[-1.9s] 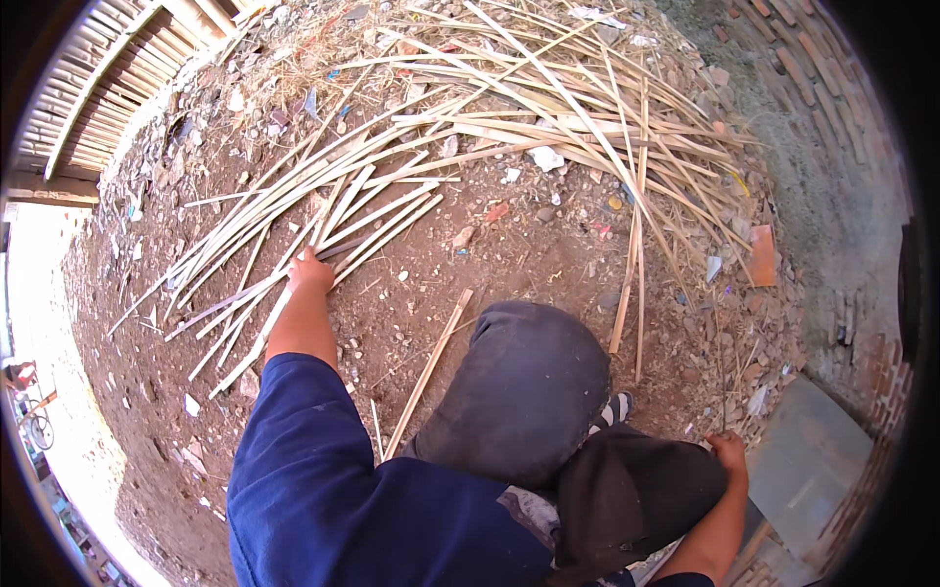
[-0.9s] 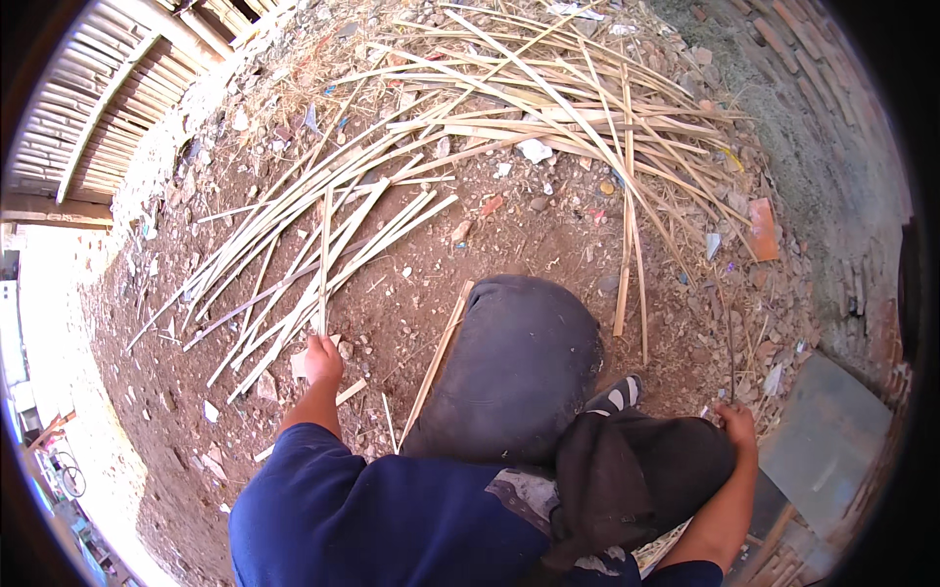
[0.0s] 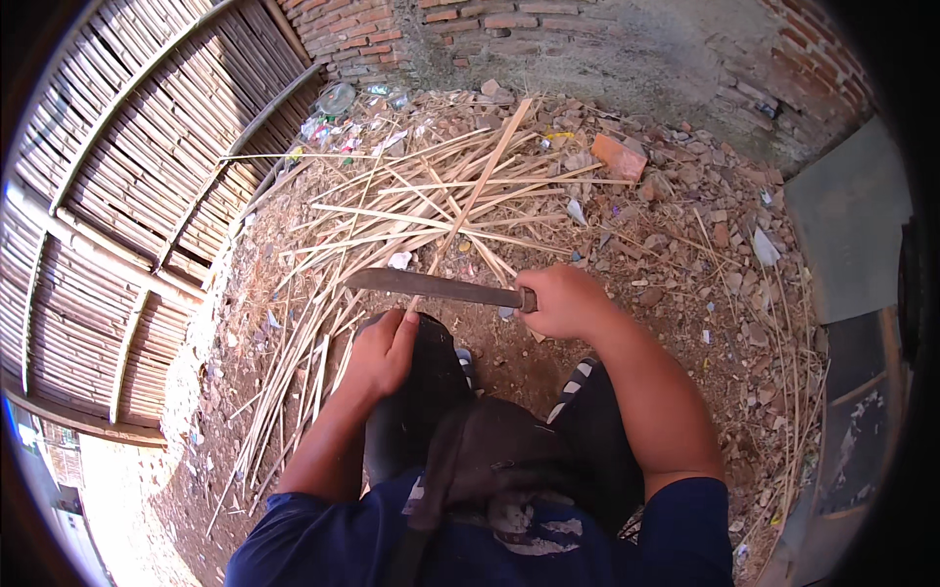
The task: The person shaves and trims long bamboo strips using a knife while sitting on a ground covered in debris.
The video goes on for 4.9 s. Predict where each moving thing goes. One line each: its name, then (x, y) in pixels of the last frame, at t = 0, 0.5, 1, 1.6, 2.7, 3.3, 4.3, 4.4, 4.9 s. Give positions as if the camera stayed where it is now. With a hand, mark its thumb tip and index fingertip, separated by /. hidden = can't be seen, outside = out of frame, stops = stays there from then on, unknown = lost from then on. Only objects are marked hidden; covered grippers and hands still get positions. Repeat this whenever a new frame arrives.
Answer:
long machete knife: (448, 289) (466, 284) (479, 243) (513, 183) (500, 239) (497, 239) (472, 221) (453, 248) (516, 222)
long bamboo strip: (461, 217) (533, 226) (519, 229) (518, 232) (484, 276) (478, 271) (477, 257) (475, 260) (481, 269)
left hand: (411, 316)/(404, 331) (464, 314)/(458, 321) (466, 302)/(461, 318) (430, 354)/(414, 358) (395, 373)/(384, 381) (385, 368)/(372, 384) (377, 379)/(370, 397) (378, 381)/(371, 398) (362, 395)/(353, 412)
right hand: (524, 317)/(529, 299) (543, 302)/(544, 282) (555, 273)/(551, 262) (568, 246)/(570, 233) (563, 273)/(566, 263) (567, 273)/(564, 259) (537, 273)/(540, 252) (527, 286)/(528, 267) (581, 261)/(581, 250)

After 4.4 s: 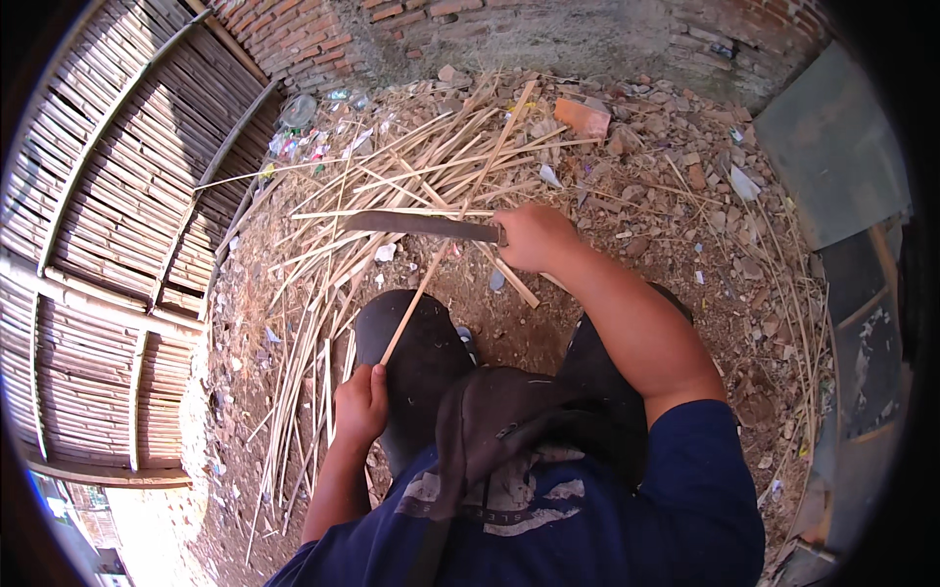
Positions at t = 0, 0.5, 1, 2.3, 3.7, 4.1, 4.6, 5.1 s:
long machete knife: (429, 226) (487, 192) (425, 239) (443, 181) (421, 287) (448, 231) (468, 223) (532, 131)
long bamboo strip: (452, 233) (460, 242) (440, 250) (434, 222) (461, 231) (452, 243) (455, 248) (396, 237)
left hand: (378, 367)/(374, 386) (365, 385)/(359, 403) (360, 386)/(359, 405) (358, 373)/(352, 386) (379, 363)/(372, 375) (375, 374)/(367, 384) (363, 381)/(358, 390) (321, 391)/(320, 399)
right hand: (507, 250)/(505, 232) (556, 218)/(555, 208) (507, 240)/(501, 222) (519, 224)/(521, 205) (505, 274)/(496, 262) (527, 249)/(521, 238) (533, 238)/(541, 226) (554, 193)/(563, 187)

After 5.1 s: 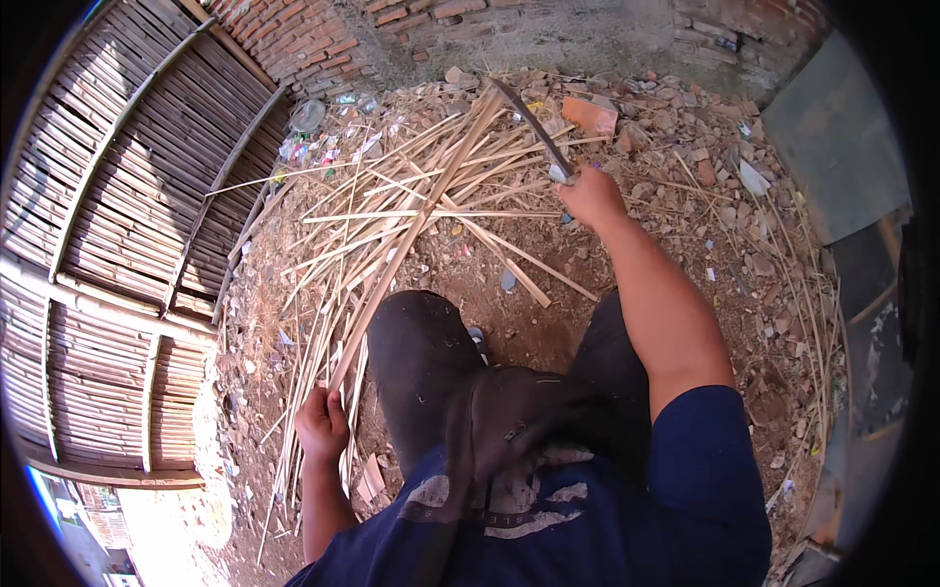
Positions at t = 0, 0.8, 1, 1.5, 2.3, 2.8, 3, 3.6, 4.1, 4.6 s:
long machete knife: (539, 131) (461, 173) (587, 75) (631, 185) (606, 200) (592, 209) (626, 247) (632, 234) (620, 231) (606, 221)
long bamboo strip: (408, 239) (418, 237) (403, 209) (421, 194) stops
left hand: (333, 392)/(332, 400) (349, 371)/(344, 381) (318, 332)/(311, 340) (385, 232)/(379, 233) (445, 271)/(437, 277) (438, 268)/(434, 273) (408, 277)/(408, 280) (376, 423)/(357, 420) (368, 433)/(357, 430) (357, 430)/(357, 433)
right hand: (563, 192)/(572, 186) (530, 208)/(542, 197) (599, 148)/(619, 155) (623, 188)/(631, 180) (558, 247)/(572, 233) (615, 213)/(630, 212) (648, 246)/(660, 248) (655, 235)/(666, 245) (638, 230)/(649, 238) (628, 226)/(640, 232)

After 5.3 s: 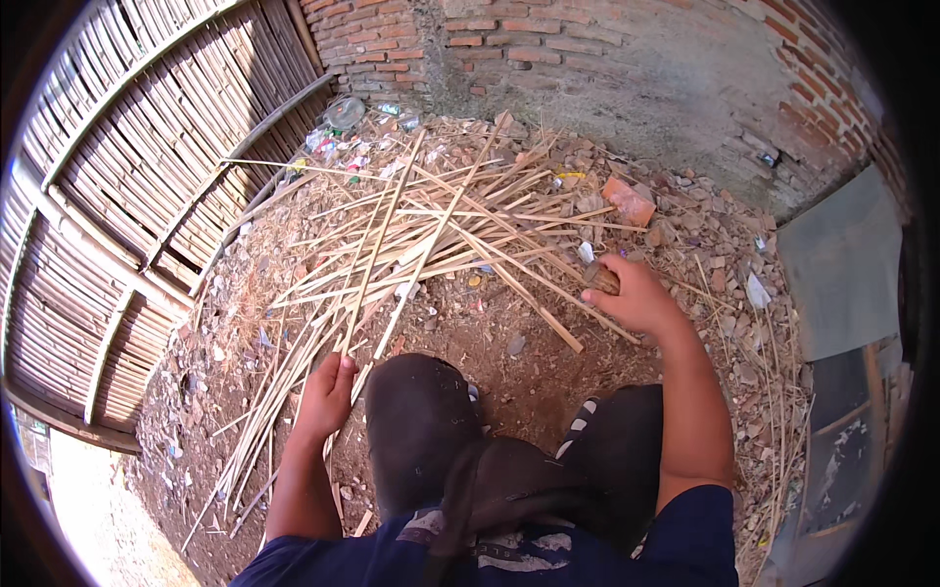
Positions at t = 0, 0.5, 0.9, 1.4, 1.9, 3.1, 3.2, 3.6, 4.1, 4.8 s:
long machete knife: (587, 271) (646, 259) (656, 256) (514, 274) (500, 276) (508, 270) (553, 231) (528, 269) (579, 247) (500, 313)
long bamboo strip: (367, 274) (542, 248) (568, 268) (551, 282) (549, 285) (543, 290) (544, 297) (542, 300) (555, 318) (561, 306)
left hand: (350, 360)/(351, 376) (484, 322)/(473, 342) (495, 330)/(499, 340) (510, 333)/(497, 344) (521, 351)/(499, 354) (520, 368)/(502, 355) (523, 370)/(503, 358) (525, 369)/(504, 367) (533, 382)/(510, 376) (529, 377)/(503, 370)
right hand: (590, 297)/(601, 269) (638, 282)/(650, 267) (647, 267)/(661, 260) (586, 318)/(591, 292) (577, 319)/(581, 296) (574, 316)/(577, 300) (585, 295)/(588, 282) (585, 317)/(585, 296) (598, 299)/(600, 287) (579, 328)/(582, 312)

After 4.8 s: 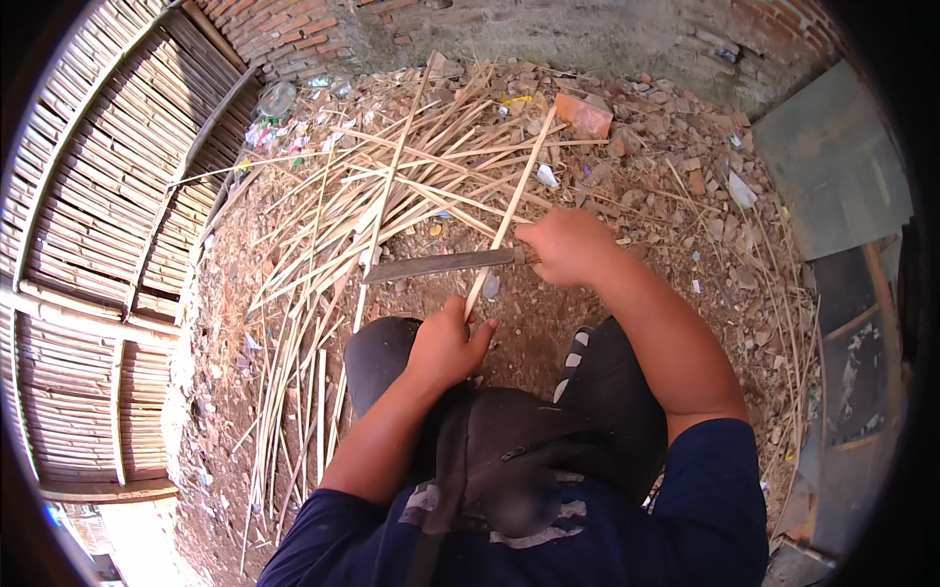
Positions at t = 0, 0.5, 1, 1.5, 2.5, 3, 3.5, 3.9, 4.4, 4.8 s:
long machete knife: (448, 263) (449, 260) (455, 235) (478, 195) (452, 235) (471, 207) (502, 173) (476, 195) (460, 207) (475, 198)
right hand: (539, 261)/(539, 243) (535, 273)/(533, 257) (538, 258)/(531, 245) (550, 239)/(544, 216) (532, 263)/(533, 252) (542, 249)/(541, 238) (559, 229)/(564, 216) (546, 244)/(548, 229) stops

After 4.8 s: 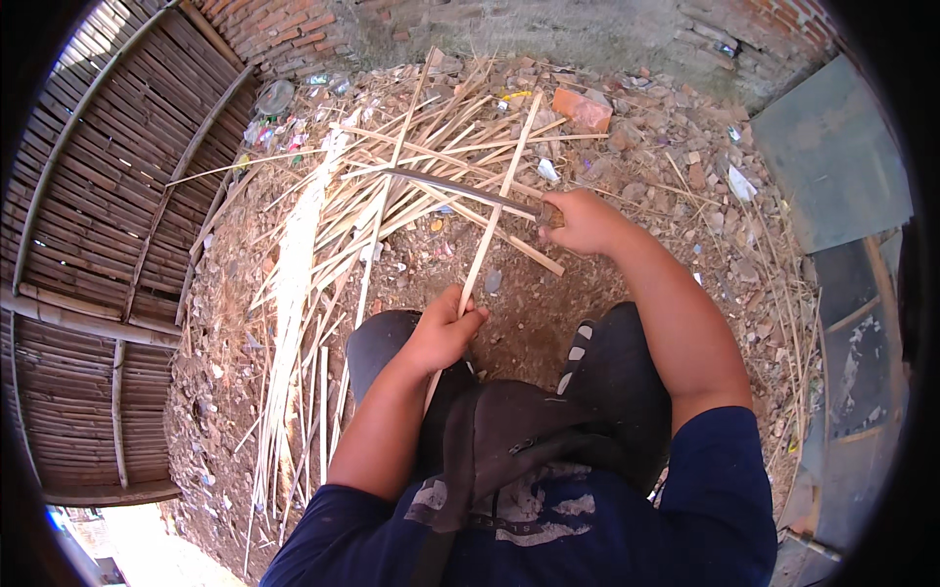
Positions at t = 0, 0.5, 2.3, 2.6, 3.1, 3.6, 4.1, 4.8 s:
long machete knife: (473, 192) (488, 177) (491, 180) (482, 175) (450, 243) (450, 246) (447, 263) (458, 229)
left hand: (487, 312)/(471, 315) (491, 316)/(475, 317) (492, 322)/(475, 320) (490, 316)/(471, 317) (492, 318)/(471, 314) (493, 332)/(475, 319) (490, 334)/(475, 320) (487, 326)/(467, 312)
right hand: (542, 236)/(545, 216) (555, 223)/(550, 203) (558, 220)/(561, 193) (559, 218)/(559, 197) (533, 259)/(536, 236) (537, 267)/(528, 236) (532, 280)/(522, 246) (533, 262)/(533, 242)

